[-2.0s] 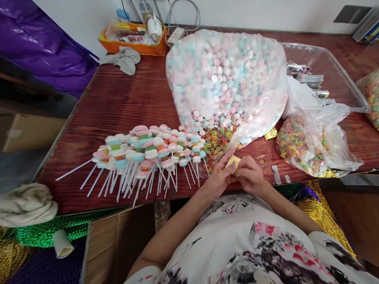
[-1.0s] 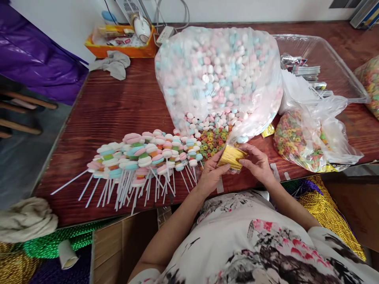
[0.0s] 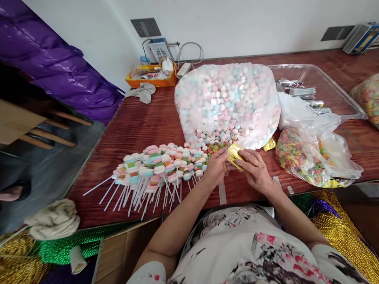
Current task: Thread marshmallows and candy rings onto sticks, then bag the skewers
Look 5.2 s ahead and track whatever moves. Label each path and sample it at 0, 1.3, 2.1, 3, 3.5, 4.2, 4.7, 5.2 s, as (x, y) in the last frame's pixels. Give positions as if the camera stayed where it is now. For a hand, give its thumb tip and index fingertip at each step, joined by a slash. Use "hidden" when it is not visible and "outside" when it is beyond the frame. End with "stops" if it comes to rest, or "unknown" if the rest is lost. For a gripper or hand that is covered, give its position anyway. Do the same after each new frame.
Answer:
clear packet of gold twist ties: (235, 156) (243, 155) (244, 155) (239, 162) (242, 167) (239, 167) (242, 171) (240, 169)
left hand: (231, 151)/(235, 147) (238, 155)/(238, 151) (248, 163)/(249, 155) (235, 164)/(239, 152) (237, 168)/(244, 156) (235, 169)/(239, 156) (238, 168)/(244, 156) (238, 166)/(237, 152)
right hand: (241, 169)/(235, 162) (242, 174)/(239, 173) (250, 158)/(244, 152) (242, 164)/(240, 157) (245, 167)/(241, 156) (243, 166)/(237, 156) (244, 167)/(240, 156) (244, 165)/(247, 155)

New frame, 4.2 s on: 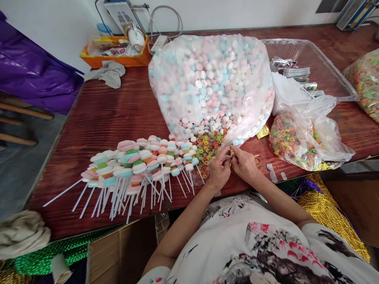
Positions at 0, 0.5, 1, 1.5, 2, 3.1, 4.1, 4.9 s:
clear packet of gold twist ties: (232, 158) (235, 162) (233, 160) (233, 161) (229, 161) (236, 169) (239, 175) (238, 167)
right hand: (235, 156)/(229, 147) (237, 158)/(232, 147) (237, 156)/(239, 145) (242, 156)/(246, 143) (234, 160)/(232, 156) (239, 164)/(232, 164) (238, 169)/(238, 175) (240, 159)/(238, 165)

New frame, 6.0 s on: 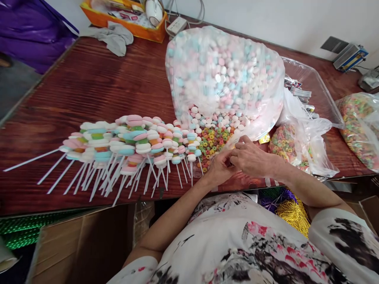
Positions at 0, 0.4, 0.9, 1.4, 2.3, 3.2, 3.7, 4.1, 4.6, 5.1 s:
clear packet of gold twist ties: (232, 163) (234, 159) (233, 156) (231, 154) (238, 158) (248, 163) (251, 160) (248, 158) (250, 161) (252, 166)
small bunch of gold twist ties: hidden hidden hidden hidden (229, 149) (234, 142) (233, 150) (238, 153) (235, 157) (239, 152)
left hand: (238, 166)/(239, 160) (238, 167)/(233, 145) (239, 162)/(239, 148) (236, 155)/(237, 153) (235, 149)/(243, 149) (239, 135)/(247, 140) (250, 156)/(242, 153) (253, 160)/(246, 161) (248, 164)/(248, 156) (247, 156)/(252, 159)
right hand: (234, 161)/(238, 166) (234, 158)/(233, 160) (237, 150)/(234, 154) (233, 150)/(230, 155) (232, 162)/(237, 146) (240, 165)/(245, 153) (247, 164)/(258, 148) (251, 163)/(246, 151) (253, 163)/(251, 154) (262, 161)/(255, 162)

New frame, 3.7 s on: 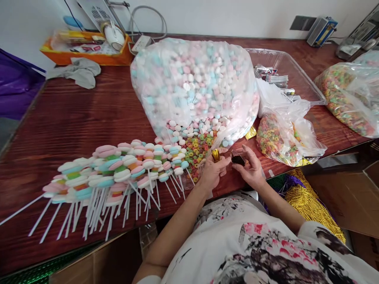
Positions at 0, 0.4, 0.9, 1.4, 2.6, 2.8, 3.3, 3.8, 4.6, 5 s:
clear packet of gold twist ties: (238, 160) (235, 159) (238, 161) (242, 165) (253, 149) stops
small bunch of gold twist ties: (216, 155) (222, 157) (222, 161) (226, 155) hidden hidden hidden (223, 171) (215, 165) (212, 166)
left hand: (232, 157)/(226, 156) (237, 160)/(232, 163) (236, 165)/(235, 157) (234, 156)/(240, 158) unknown
right hand: (234, 165)/(240, 147) (238, 163)/(229, 153) (240, 163)/(236, 154) (250, 158)/(243, 161) (210, 170)/(195, 167) (212, 172)/(200, 173) (227, 182)/(221, 182) (233, 170)/(229, 173) (222, 161)/(216, 160) (216, 167)/(217, 167)

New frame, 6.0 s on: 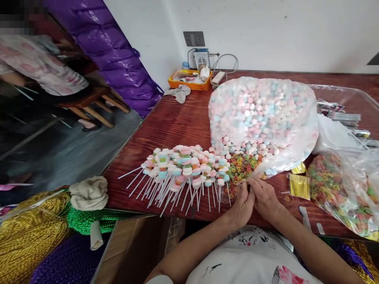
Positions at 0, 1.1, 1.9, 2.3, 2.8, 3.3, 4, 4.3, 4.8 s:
small bunch of gold twist ties: (248, 186) (268, 194) (272, 200) (288, 203) (280, 196) (289, 196) (274, 191) stops
left hand: (255, 187)/(254, 183) (273, 199)/(271, 184) (273, 209)/(269, 200) (262, 235)/(264, 225) (203, 258)/(211, 244) (233, 226)/(236, 210) (250, 212)/(252, 208) (254, 205)/(255, 203) (262, 179)/(265, 172)
right hand: (253, 190)/(245, 183) (267, 196)/(258, 185) (273, 200)/(266, 188) (292, 202)/(284, 191) (289, 204)/(282, 190) (295, 198)/(287, 187) (281, 192)/(274, 184) (279, 190)/(274, 182) (277, 192)/(271, 183)

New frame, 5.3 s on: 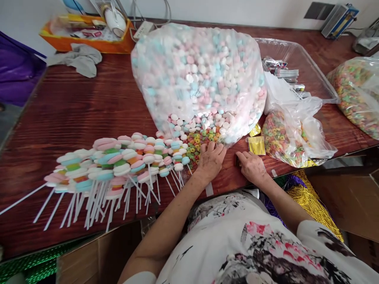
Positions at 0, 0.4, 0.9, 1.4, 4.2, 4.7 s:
small bunch of gold twist ties: (239, 161) (231, 160) (226, 159) (230, 162) stops
stack of printed cellophane bags: (287, 74) (287, 74) (287, 74) (287, 74) (287, 74) (194, 120)
left hand: (219, 155)/(224, 153) (212, 168)/(219, 162) (211, 174)/(218, 170) (210, 176)/(216, 173) unknown
right hand: (242, 161)/(236, 156) (234, 160)/(231, 156) (234, 161)/(231, 158) (249, 151)/(243, 151) (288, 66)/(285, 56) (223, 141)/(223, 90)

